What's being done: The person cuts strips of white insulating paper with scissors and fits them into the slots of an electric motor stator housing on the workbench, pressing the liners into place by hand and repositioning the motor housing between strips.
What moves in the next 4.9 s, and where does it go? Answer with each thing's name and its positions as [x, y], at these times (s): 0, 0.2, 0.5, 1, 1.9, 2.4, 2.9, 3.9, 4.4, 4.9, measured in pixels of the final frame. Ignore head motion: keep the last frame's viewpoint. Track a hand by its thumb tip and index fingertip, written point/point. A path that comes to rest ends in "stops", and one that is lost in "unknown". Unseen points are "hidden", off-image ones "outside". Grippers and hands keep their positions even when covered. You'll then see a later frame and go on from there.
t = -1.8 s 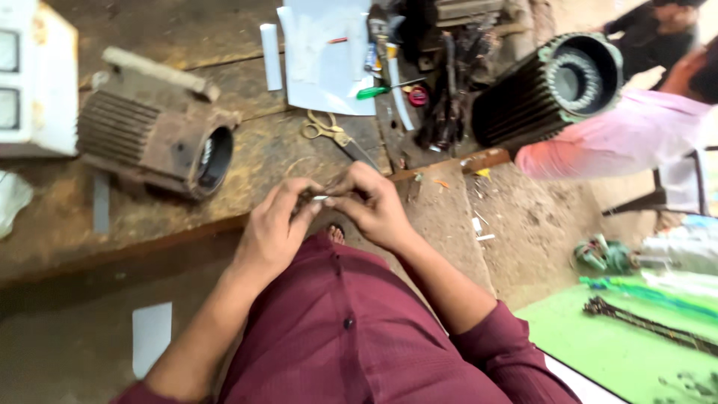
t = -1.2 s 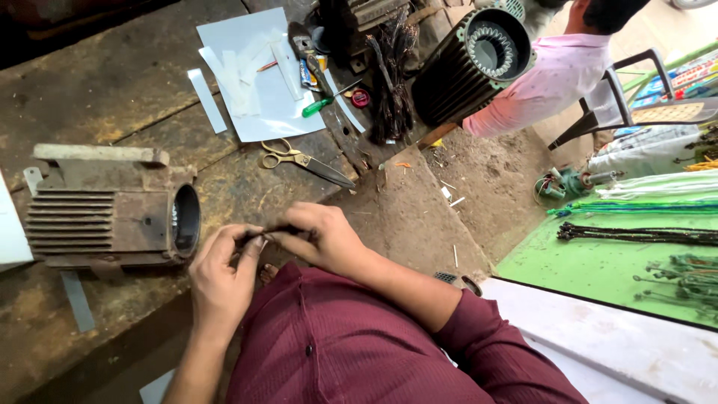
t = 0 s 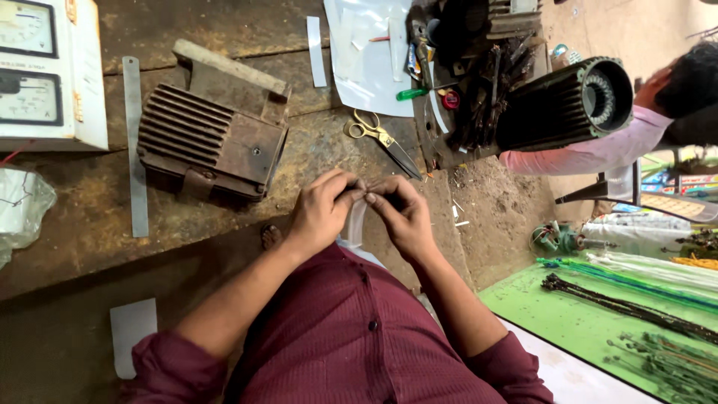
white insulating paper strip: [356, 222] [337, 188] [314, 148] [316, 149] [359, 169] [358, 188] [312, 150] [310, 154] [298, 159] [299, 165]
brass-handled scissors: [383, 138] [383, 138] [375, 139] [363, 148] [381, 173] [385, 165] [359, 151] [369, 151] [367, 146] [373, 129]
left hand: [354, 190]/[356, 178] [355, 144]/[358, 139] [348, 169]/[348, 157] [343, 180]/[345, 155] [364, 205]/[366, 198] [351, 155]/[347, 149] [344, 173]/[345, 152] [338, 166]/[343, 151] [335, 159]/[344, 142] [335, 146]/[344, 129]
right hand: [371, 196]/[372, 191] [370, 153]/[379, 136] [371, 146]/[375, 133] [355, 150]/[357, 139] [362, 156]/[362, 159] [365, 163]/[370, 153] [357, 154]/[364, 145] [352, 145]/[351, 139] [346, 138]/[345, 133] [367, 125]/[379, 110]

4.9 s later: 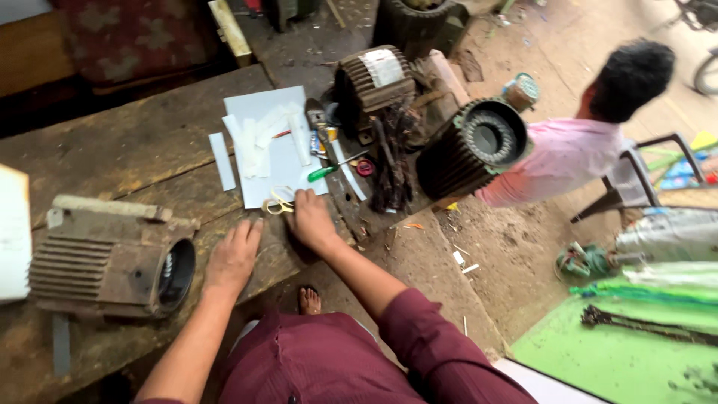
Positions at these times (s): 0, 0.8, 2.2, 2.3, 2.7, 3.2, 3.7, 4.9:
white insulating paper strip: [212, 270] [205, 284] [189, 283] [188, 283] [185, 282] hidden hidden [240, 268]
left hand: [251, 241]/[257, 223] [160, 314]/[151, 310] [125, 365]/[100, 362] [124, 366]/[100, 363] [115, 354]/[97, 352] [27, 284]/[37, 270] [26, 286]/[41, 264] [174, 187]/[147, 187]
right hand: [286, 211]/[295, 195] [200, 292]/[195, 277] [182, 287]/[183, 276] [190, 289]/[191, 276] [186, 290]/[191, 280] [183, 290]/[182, 273] [198, 302]/[175, 287] [275, 281]/[267, 275]

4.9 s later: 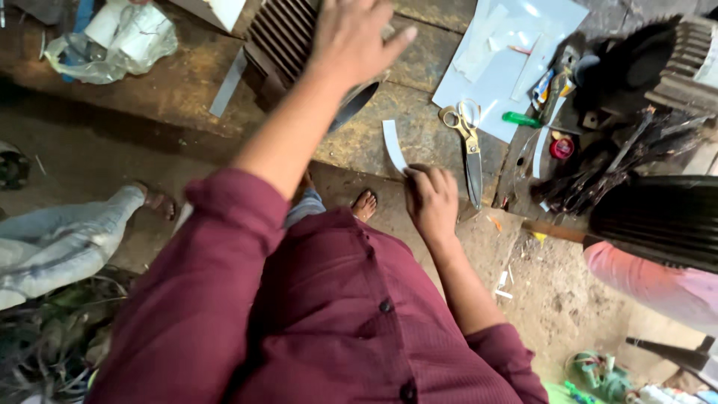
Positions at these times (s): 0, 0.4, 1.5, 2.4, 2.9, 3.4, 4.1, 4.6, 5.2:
white insulating paper strip: [393, 146] [443, 164] [429, 150] [426, 130] [386, 123] [408, 154] [375, 180] [383, 174] [364, 184]
rusty finned motor housing with mounting feet: [309, 56] [299, 66] [302, 43] [232, 87] [250, 62] [246, 68] [239, 70] stops
left hand: [416, 27]/[390, 6] [318, 92]/[297, 92] [356, 39]/[331, 45] [231, 147]/[232, 131] [264, 136]/[268, 103] [279, 133]/[255, 85] [357, 167]/[357, 145] [374, 173]/[377, 165] [371, 163]/[367, 155]
right hand: [409, 182]/[409, 172] [446, 198]/[449, 191] [448, 168]/[453, 163] [446, 146]/[450, 142] [418, 126]/[422, 113] [443, 155]/[446, 140] [409, 168]/[411, 161] [390, 189]/[398, 182] [391, 176]/[395, 170]

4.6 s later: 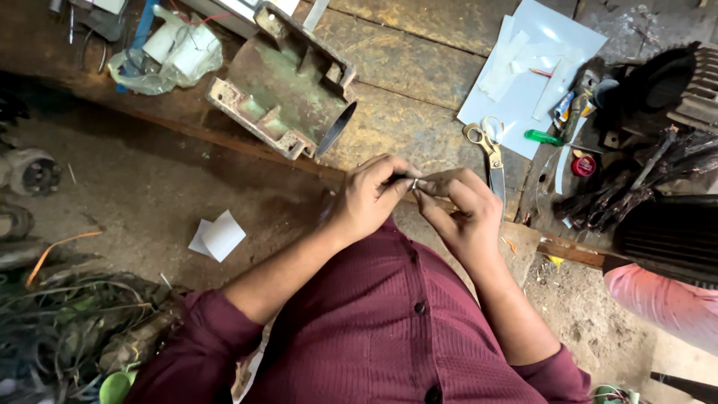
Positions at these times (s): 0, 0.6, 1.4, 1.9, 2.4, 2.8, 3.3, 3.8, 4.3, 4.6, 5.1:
white insulating paper strip: [415, 184] [396, 193] [411, 197] [404, 203] [414, 197] [427, 193] [429, 210] [462, 167] [409, 143] stops
brass-handled scissors: [494, 156] [494, 156] [494, 156] [494, 156] [494, 156] [494, 156] [494, 156] [494, 156] [471, 164] [470, 176] [469, 177]
left hand: [405, 183]/[409, 175] [404, 173]/[400, 165] [382, 198]/[393, 174] [404, 198]/[407, 188] [407, 195]/[412, 186] [420, 189]/[418, 179] [429, 201]/[430, 201] [458, 165]/[454, 160] [420, 184]/[432, 163] [420, 185]/[433, 163] [425, 182]/[434, 168]
right hand: [422, 198]/[430, 191] [421, 187]/[425, 181] [438, 199]/[446, 191] [419, 201]/[425, 196] [418, 207]/[427, 206] [434, 201]/[439, 199] [438, 212]/[444, 207] [463, 179]/[471, 174] [464, 159]/[467, 151] [453, 161]/[458, 156] [455, 162]/[457, 154]

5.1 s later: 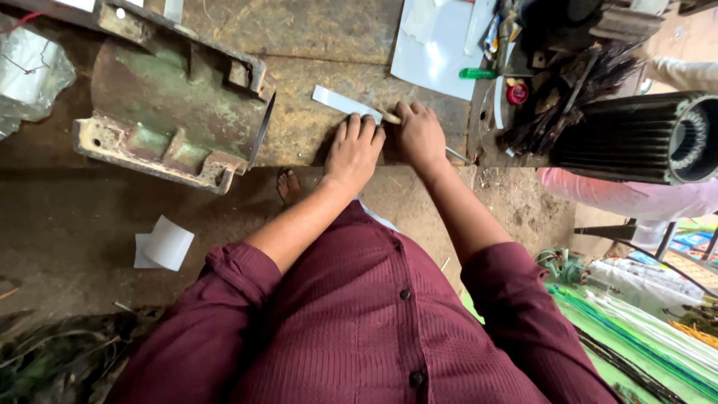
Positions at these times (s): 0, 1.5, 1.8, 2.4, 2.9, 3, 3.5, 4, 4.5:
white insulating paper strip: [347, 104] [347, 102] [347, 102] [340, 102] [367, 136] [352, 146] [265, 128] [269, 133] [259, 129]
brass-handled scissors: [415, 130] [405, 138] [406, 122] [417, 102] [426, 109] stops
left hand: [372, 146]/[377, 128] [370, 144]/[376, 122] [370, 145]/[377, 119] [378, 131]/[387, 123] [351, 125]/[354, 116] [339, 135]/[342, 126] [198, 186]/[185, 168] [168, 211]/[156, 200] [171, 206]/[159, 195]
right hand: [397, 117]/[397, 108] [387, 124]/[395, 120] [386, 114]/[394, 106] [407, 99]/[423, 88] [363, 145]/[366, 118] [350, 156]/[352, 128] [262, 134]/[263, 120] [258, 134]/[258, 121] [247, 132]/[252, 112]

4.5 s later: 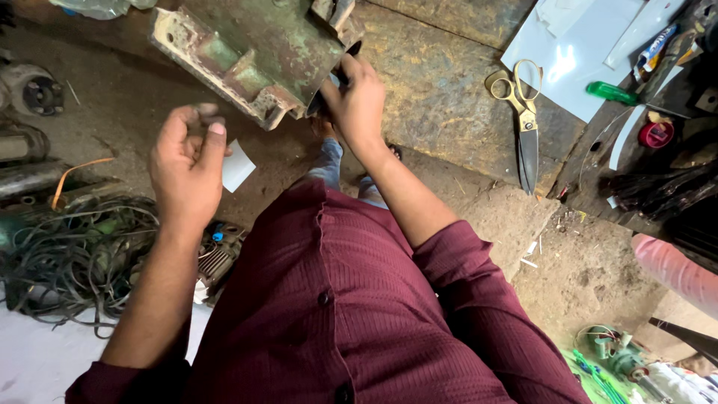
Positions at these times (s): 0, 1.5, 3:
brass-handled scissors: [526, 118] [526, 118] [523, 96]
rusty finned motor housing with mounting feet: [260, 45] [294, 49] [293, 55]
left hand: [220, 127]/[214, 113] [164, 51]/[160, 35] [172, 4]/[184, 5]
right hand: [321, 80]/[333, 61] [364, 118]/[371, 85] [500, 72]/[518, 66]

